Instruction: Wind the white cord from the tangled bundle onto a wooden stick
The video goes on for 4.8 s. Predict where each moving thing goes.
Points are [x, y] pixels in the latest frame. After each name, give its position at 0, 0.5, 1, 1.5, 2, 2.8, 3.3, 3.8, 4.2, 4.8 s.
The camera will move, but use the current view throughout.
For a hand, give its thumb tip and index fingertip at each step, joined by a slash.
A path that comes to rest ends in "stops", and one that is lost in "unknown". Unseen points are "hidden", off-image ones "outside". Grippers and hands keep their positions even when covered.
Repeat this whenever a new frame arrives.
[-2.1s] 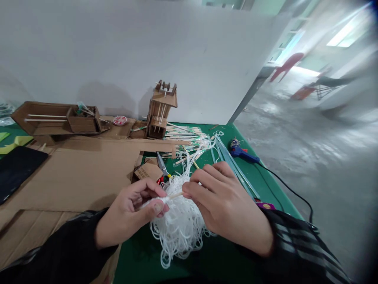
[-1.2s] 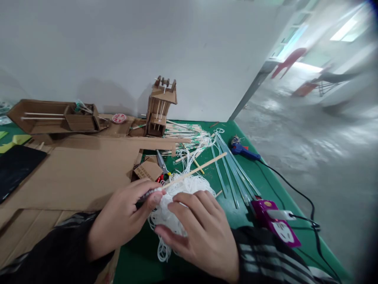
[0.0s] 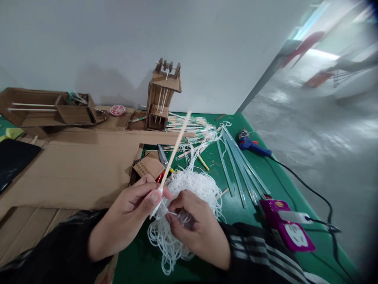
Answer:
wooden stick with wound white cord: [173, 158] [142, 160] [141, 162] [144, 163] [157, 174] [172, 186] [150, 182] [146, 183] [157, 191] [182, 150]
tangled white cord bundle: [185, 215] [184, 215] [184, 217] [184, 218] [184, 220] [185, 224] [184, 224] [185, 223] [191, 222] [194, 216]
left hand: [162, 189]/[171, 200] [159, 186]/[167, 190] [161, 191]/[169, 193] [164, 189]/[172, 202] [163, 191]/[172, 199] [178, 212]/[176, 234] [173, 203]/[174, 203] [177, 215]/[173, 205] [126, 181]/[118, 202] [155, 203]/[161, 192]
right hand: [171, 214]/[169, 214] [177, 216]/[175, 213] [171, 213]/[172, 212] [174, 214]/[172, 215] [177, 217]/[174, 222] [184, 194]/[180, 193] [176, 214]/[180, 214] [182, 207]/[175, 198] [198, 195]/[189, 190] [210, 183]/[204, 175]

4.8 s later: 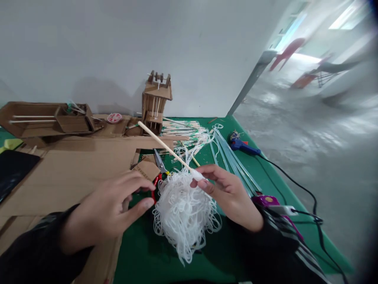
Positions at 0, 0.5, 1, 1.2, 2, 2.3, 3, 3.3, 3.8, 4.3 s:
wooden stick with wound white cord: [172, 152] [164, 140] [171, 131] [174, 131] [199, 139] [211, 140] [209, 139] [203, 143] [187, 152] [188, 150]
tangled white cord bundle: [184, 211] [190, 219] [188, 218] [187, 219] [187, 221] [186, 219] [187, 220] [186, 221] [183, 222] [182, 222]
left hand: [149, 202]/[155, 191] [183, 210]/[182, 206] [174, 203]/[171, 206] [171, 204]/[175, 207] [181, 210]/[184, 214] [179, 203]/[176, 212] [180, 218]/[179, 215] [176, 214]/[175, 211] [177, 211]/[173, 210] [179, 213]/[177, 213]
right hand: [198, 181]/[193, 174] [192, 181]/[188, 172] [194, 174]/[191, 168] [195, 172]/[191, 167] [194, 185]/[193, 182] [204, 180]/[199, 177] [203, 180]/[199, 180] [197, 183]/[195, 182] [189, 187]/[187, 187] [192, 181]/[188, 182]

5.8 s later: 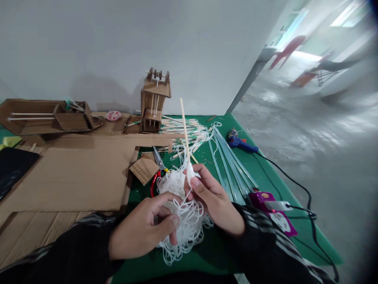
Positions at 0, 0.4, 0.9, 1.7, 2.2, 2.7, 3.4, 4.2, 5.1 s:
wooden stick with wound white cord: [187, 144] [187, 144] [187, 149] [188, 153] [197, 149] [202, 149] [197, 156] [199, 158] [204, 169]
tangled white cord bundle: [182, 215] [182, 214] [183, 215] [184, 216] [186, 216] [185, 216] [183, 218] [183, 219] [189, 209]
left hand: [180, 217]/[182, 211] [177, 205]/[176, 214] [175, 208]/[172, 217] [173, 204]/[171, 216] [174, 214]/[174, 219] [176, 200]/[180, 198] [178, 207]/[179, 206] [175, 201]/[173, 213] [176, 205]/[172, 219]
right hand: [192, 176]/[188, 176] [192, 176]/[187, 175] [190, 180]/[188, 180] [194, 186]/[190, 185] [192, 184]/[192, 185] [191, 187]/[187, 184] [186, 189]/[178, 188] [178, 211]/[183, 202] [246, 150]/[251, 160]

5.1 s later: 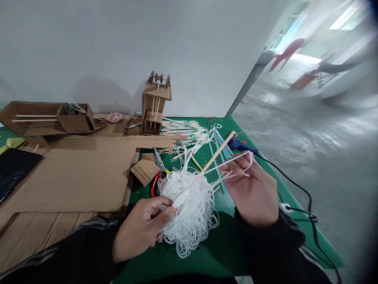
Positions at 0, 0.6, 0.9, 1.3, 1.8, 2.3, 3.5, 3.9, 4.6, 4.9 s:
wooden stick with wound white cord: [204, 170] [198, 174] [205, 186] [197, 172] [193, 165] [227, 133] [240, 131] [255, 128] [234, 158] [245, 144]
tangled white cord bundle: [189, 210] [186, 214] [184, 214] [184, 213] [183, 218] [185, 212] stops
left hand: [177, 206]/[173, 220] [177, 209]/[173, 224] [179, 216]/[172, 232] [174, 210]/[171, 225] [172, 206]/[176, 222] [174, 209]/[167, 228] [162, 240]/[159, 237] [166, 233]/[171, 232] [162, 233]/[168, 230] [162, 235]/[170, 228]
right hand: [245, 152]/[251, 162] [206, 214]/[211, 218] [242, 151]/[237, 144] [242, 149]/[240, 154] [180, 182]/[177, 188] [219, 152]/[215, 162] [232, 147]/[229, 154] [249, 150]/[246, 162] [243, 178]/[243, 194] [244, 166]/[244, 179]

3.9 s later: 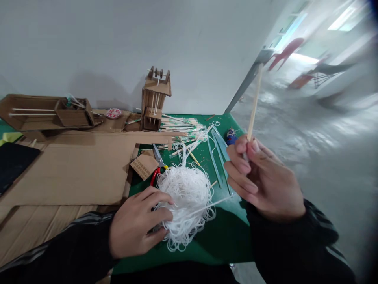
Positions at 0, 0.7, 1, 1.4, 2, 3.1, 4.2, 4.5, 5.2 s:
wooden stick with wound white cord: [252, 121] [232, 150] [242, 136] [185, 194] [168, 215] [194, 200] [261, 204] [268, 190] [283, 157]
left hand: [165, 223]/[171, 222] [162, 223]/[168, 220] [161, 224]/[169, 218] [155, 229]/[161, 236] [168, 227]/[173, 225] [170, 220]/[175, 219] [173, 210]/[177, 210] [173, 211]/[177, 210] [180, 209]/[167, 217]
right hand: [246, 142]/[243, 153] [239, 169]/[239, 184] [241, 157]/[241, 170] [186, 229]/[192, 223] [184, 238]/[185, 233] [199, 220]/[192, 222] [226, 226]/[217, 232] unknown

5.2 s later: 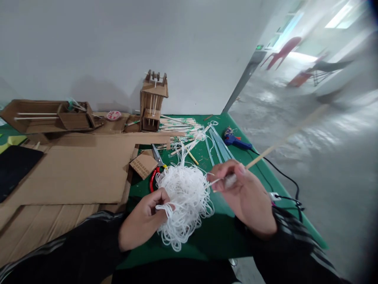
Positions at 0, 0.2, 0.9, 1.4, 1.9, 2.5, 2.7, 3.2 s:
wooden stick with wound white cord: [269, 151] [240, 152] [194, 176] [190, 179] [189, 180] [188, 182] [190, 181] [196, 179]
tangled white cord bundle: [184, 202] [183, 204] [179, 207] [177, 207] [176, 209] [176, 207] [176, 207] [178, 205]
left hand: [176, 204]/[165, 212] [173, 203]/[163, 225] [167, 199]/[161, 204] [168, 194]/[158, 206] [168, 191]/[163, 201] [167, 188]/[165, 195] [167, 189]/[161, 184] [163, 199]/[167, 192]
right hand: [237, 163]/[219, 179] [214, 161]/[195, 174] [172, 191]/[174, 192] [171, 196]/[174, 196] [175, 191]/[179, 192] [166, 203]/[173, 198] [167, 199]/[173, 195] [169, 194]/[174, 194]

